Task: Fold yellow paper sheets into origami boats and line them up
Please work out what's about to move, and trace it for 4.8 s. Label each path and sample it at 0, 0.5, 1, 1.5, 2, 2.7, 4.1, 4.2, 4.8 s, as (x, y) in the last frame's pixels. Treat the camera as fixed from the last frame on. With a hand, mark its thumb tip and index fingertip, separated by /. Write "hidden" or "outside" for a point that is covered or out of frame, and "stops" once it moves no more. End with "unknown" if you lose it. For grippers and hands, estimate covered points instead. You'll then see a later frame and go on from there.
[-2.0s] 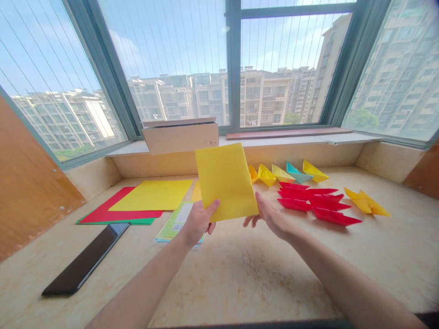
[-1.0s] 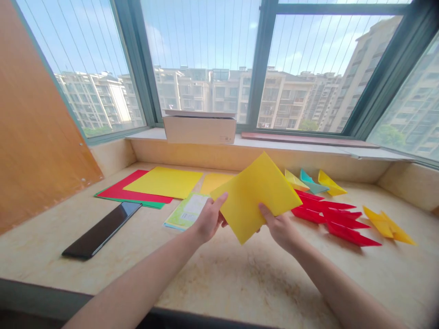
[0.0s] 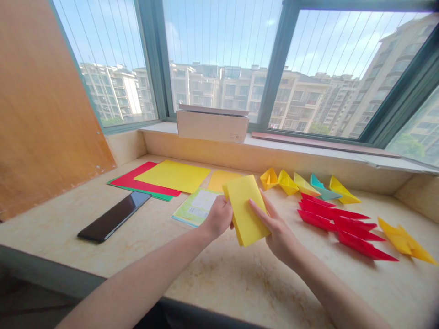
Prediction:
folded yellow paper sheet: (247, 210) (246, 212) (247, 209) (262, 233) (254, 217) (252, 184) (253, 187) (253, 187) (258, 191)
left hand: (240, 192)/(240, 215) (240, 194)/(241, 213) (246, 199)/(244, 211) (261, 218)/(263, 224) (252, 200)/(251, 216) (254, 205)/(252, 226) (255, 206)/(252, 228) (255, 206)/(252, 229) (257, 214)/(251, 238)
right hand: (259, 224)/(249, 204) (263, 229)/(247, 206) (269, 225)/(266, 192) (281, 203)/(267, 207) (270, 204)/(261, 216) (276, 202)/(273, 236) (273, 204)/(264, 231) (273, 204)/(265, 232) (281, 205)/(268, 235)

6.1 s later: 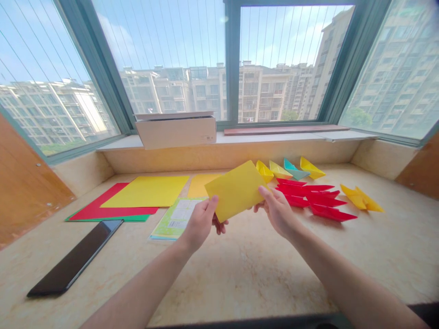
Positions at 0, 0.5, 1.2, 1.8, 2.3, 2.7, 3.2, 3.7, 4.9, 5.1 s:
folded yellow paper sheet: (237, 190) (232, 190) (235, 209) (242, 255) (239, 260) (242, 258) (242, 221) (236, 225) (231, 234) (230, 234)
left hand: (219, 197)/(225, 214) (210, 191)/(216, 202) (220, 203)/(225, 201) (235, 228)/(237, 239) (233, 222)/(234, 234) (232, 218)/(231, 233) (207, 189)/(220, 192) (220, 221)/(220, 228) (230, 214)/(239, 209) (229, 215)/(238, 209)
right hand: (260, 187)/(248, 190) (252, 194)/(241, 189) (262, 184)/(244, 189) (252, 214)/(244, 207) (254, 220)/(240, 217) (256, 215)/(241, 222) (255, 203)/(248, 199) (253, 215)/(238, 202) (251, 225)/(235, 227) (245, 233)/(235, 229)

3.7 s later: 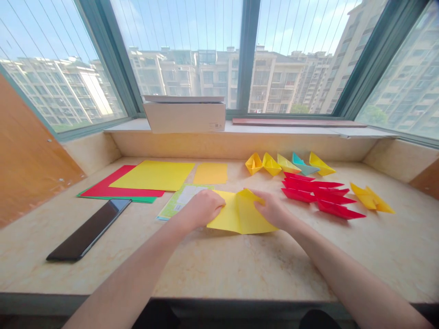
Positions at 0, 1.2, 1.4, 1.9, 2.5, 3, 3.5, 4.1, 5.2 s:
folded yellow paper sheet: (240, 213) (234, 222) (233, 221) (245, 218) (240, 220) (238, 220) (234, 218) (232, 225) (247, 204)
left hand: (224, 208)/(225, 214) (234, 203)/(243, 199) (233, 204)/(243, 198) (234, 206)/(242, 201) (235, 207)/(243, 203) (235, 208)/(243, 202) (230, 199)/(236, 186) (232, 194)/(233, 194) (227, 185)/(235, 190)
right hand: (257, 205)/(243, 192) (255, 215)/(238, 215) (248, 221)/(239, 216) (267, 176)/(271, 196) (244, 186)/(256, 194) (238, 191)/(247, 203) (242, 207)/(244, 200) (244, 212)/(237, 195) (253, 182)/(254, 168)

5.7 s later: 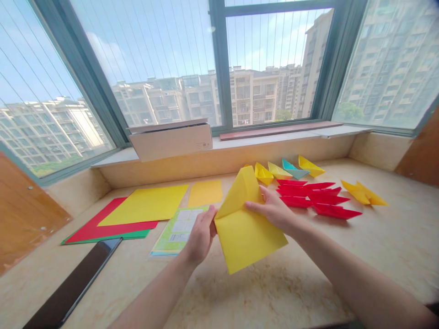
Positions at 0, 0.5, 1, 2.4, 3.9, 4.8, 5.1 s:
folded yellow paper sheet: (247, 224) (256, 226) (241, 223) (231, 202) (235, 211) (229, 195) (234, 196)
left hand: (218, 206)/(234, 212) (231, 220)/(240, 232) (230, 214)/(236, 217) (229, 213)/(233, 215) (245, 227)/(253, 226) (227, 211)/(234, 206) (228, 213)/(238, 210)
right hand: (246, 203)/(245, 192) (251, 203)/(247, 194) (247, 206)/(243, 189) (238, 225)/(236, 230) (239, 207)/(247, 214) (242, 212)/(242, 212) (244, 207)/(243, 206)

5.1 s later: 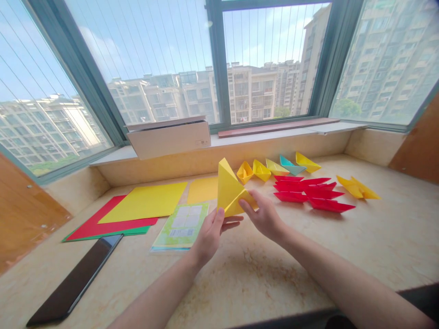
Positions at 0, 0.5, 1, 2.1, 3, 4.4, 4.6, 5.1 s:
folded yellow paper sheet: (232, 192) (233, 191) (235, 195) (237, 192) (239, 192) (232, 192) (231, 191) (210, 179)
left hand: (226, 208)/(236, 205) (227, 207)/(233, 209) (235, 217)/(240, 218) (230, 214)/(234, 199) (229, 208)/(236, 206) (232, 211)/(236, 214) (231, 210)/(236, 214) (211, 199)/(217, 199)
right hand: (241, 202)/(241, 201) (240, 200)/(239, 195) (243, 196)/(240, 197) (246, 192)/(241, 195) (242, 198)/(240, 203) (239, 201)/(240, 193) (239, 202)/(241, 190) (252, 193)/(265, 172)

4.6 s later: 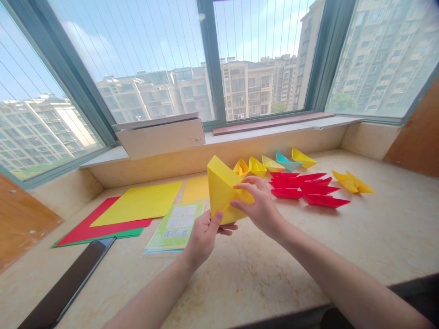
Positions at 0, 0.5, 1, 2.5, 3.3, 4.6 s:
folded yellow paper sheet: (224, 190) (203, 179) (218, 185) (228, 190) (217, 184) (231, 184)
left hand: (224, 211)/(230, 213) (203, 200)/(211, 199) (213, 203)/(222, 209) (217, 208)/(224, 231) (208, 201)/(213, 230) (225, 213)/(231, 223)
right hand: (233, 201)/(235, 189) (245, 192)/(258, 171) (238, 192)/(229, 193) (241, 201)/(236, 214) (244, 192)/(235, 191) (241, 190)/(239, 196)

